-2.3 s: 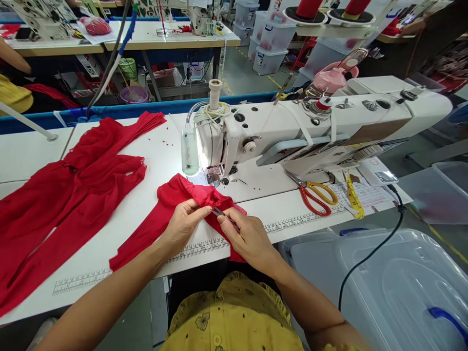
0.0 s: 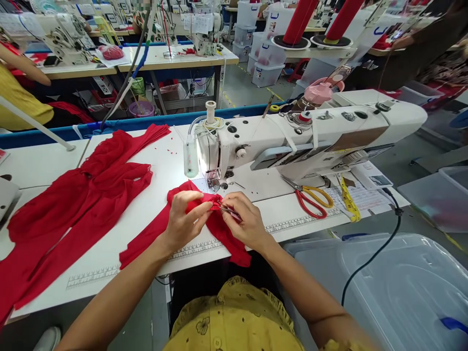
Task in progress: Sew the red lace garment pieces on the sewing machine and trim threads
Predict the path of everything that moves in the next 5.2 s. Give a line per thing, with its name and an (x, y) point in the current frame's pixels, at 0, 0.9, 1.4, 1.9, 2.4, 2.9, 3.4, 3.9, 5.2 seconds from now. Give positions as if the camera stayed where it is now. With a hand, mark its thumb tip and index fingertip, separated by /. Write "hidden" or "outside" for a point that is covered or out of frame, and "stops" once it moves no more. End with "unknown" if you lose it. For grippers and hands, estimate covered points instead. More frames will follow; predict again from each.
red lace bra: (205, 207) (208, 221) (223, 222) (217, 214) (217, 210) stops
pink thread snips: (230, 212) (213, 249) (276, 184) (227, 195) (231, 192) stops
left hand: (208, 210)/(209, 206) (211, 198)/(208, 203) (221, 222)/(218, 225) (221, 208)/(219, 211) (220, 201)/(216, 206) (220, 203)/(218, 206) (222, 204)/(219, 209) (222, 204)/(218, 209) (219, 198)/(215, 205)
right hand: (227, 211)/(221, 210) (204, 254)/(213, 242) (266, 194)/(263, 196) (221, 199)/(212, 194) (222, 201)/(215, 197) (222, 199)/(216, 197) (221, 196)/(213, 189) stops

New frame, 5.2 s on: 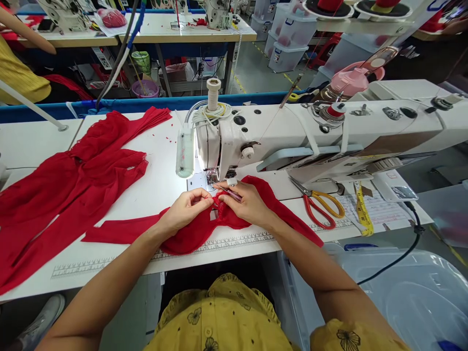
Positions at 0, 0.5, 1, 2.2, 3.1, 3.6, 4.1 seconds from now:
left hand: (216, 199)/(211, 205) (215, 201)/(213, 205) (214, 197)/(213, 201) (213, 205)/(218, 208) (216, 209)/(219, 213) stops
right hand: (221, 194)/(212, 187) (218, 194)/(220, 187) (234, 194)/(237, 186) (222, 211)/(223, 225) (223, 212)/(230, 228) (226, 210)/(228, 228) (224, 214)/(231, 230)

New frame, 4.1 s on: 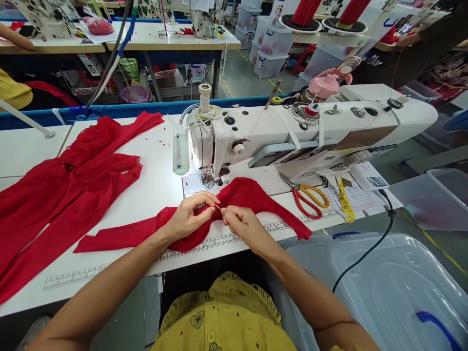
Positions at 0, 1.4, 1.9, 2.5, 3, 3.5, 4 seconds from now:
pink thread snips: hidden (231, 203) (230, 200) (220, 206) (221, 206) (221, 206) (231, 203)
right hand: (221, 209)/(228, 225) (226, 205)/(228, 210) (223, 203)/(224, 196) (221, 211)/(229, 209) (221, 212)/(229, 213) (221, 211)/(229, 212) (221, 206)/(227, 196)

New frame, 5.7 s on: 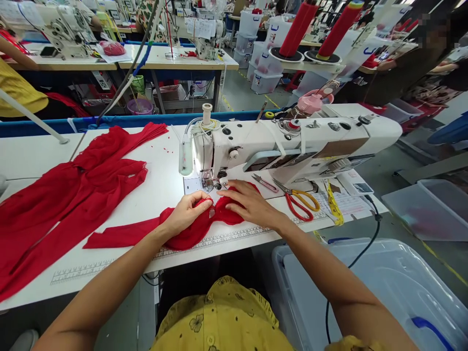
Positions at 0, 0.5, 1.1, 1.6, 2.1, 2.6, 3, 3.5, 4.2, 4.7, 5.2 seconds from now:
red lace bra: (216, 211) (196, 221) (196, 222) (195, 224) (198, 221) (198, 220) (198, 220) (199, 225) stops
left hand: (213, 200)/(210, 207) (207, 197)/(204, 202) (192, 200)/(188, 193) (189, 203)/(197, 198) (199, 210)/(201, 204) (206, 213)/(210, 212) (203, 211)/(209, 208) (202, 200)/(202, 202) (201, 204)/(199, 207) stops
right hand: (233, 200)/(223, 195) (207, 225)/(191, 220) (207, 208)/(207, 211) (204, 209)/(207, 210) (204, 208)/(207, 209) (206, 200)/(210, 206) (210, 199)/(209, 198) (207, 201)/(205, 204) (208, 203)/(205, 205) (207, 205)/(203, 206) (206, 204)/(201, 204)

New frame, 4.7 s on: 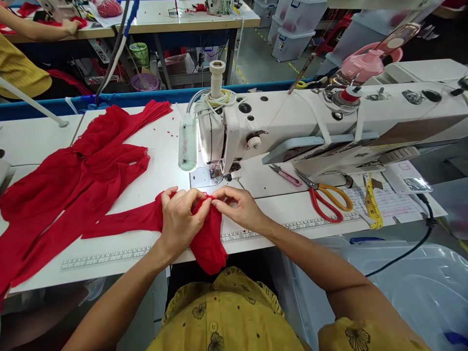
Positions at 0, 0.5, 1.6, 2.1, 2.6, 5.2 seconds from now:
red lace bra: (205, 226) (205, 226) (187, 219) (198, 215) stops
left hand: (207, 199)/(203, 204) (205, 199)/(206, 201) (207, 184)/(206, 188) (208, 184)/(211, 187) (206, 185)/(206, 187) (205, 185)/(204, 183)
right hand: (214, 202)/(210, 202) (213, 201)/(207, 200) (202, 196)/(210, 206) (207, 193)/(214, 202) (221, 191)/(220, 197) (218, 199)/(210, 192)

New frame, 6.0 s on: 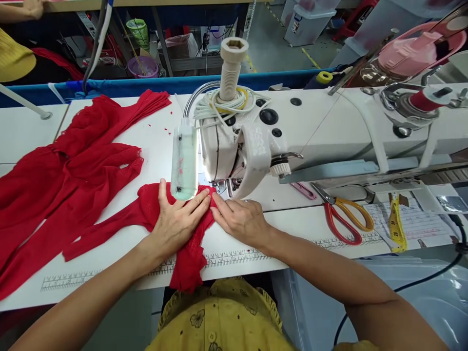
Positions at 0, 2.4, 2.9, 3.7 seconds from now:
left hand: (197, 209)/(212, 199) (199, 201)/(210, 197) (215, 213)/(211, 197) (205, 196)/(209, 198)
right hand: (215, 207)/(214, 193) (245, 190)/(231, 190) (225, 201)/(222, 202) (221, 200)/(224, 205)

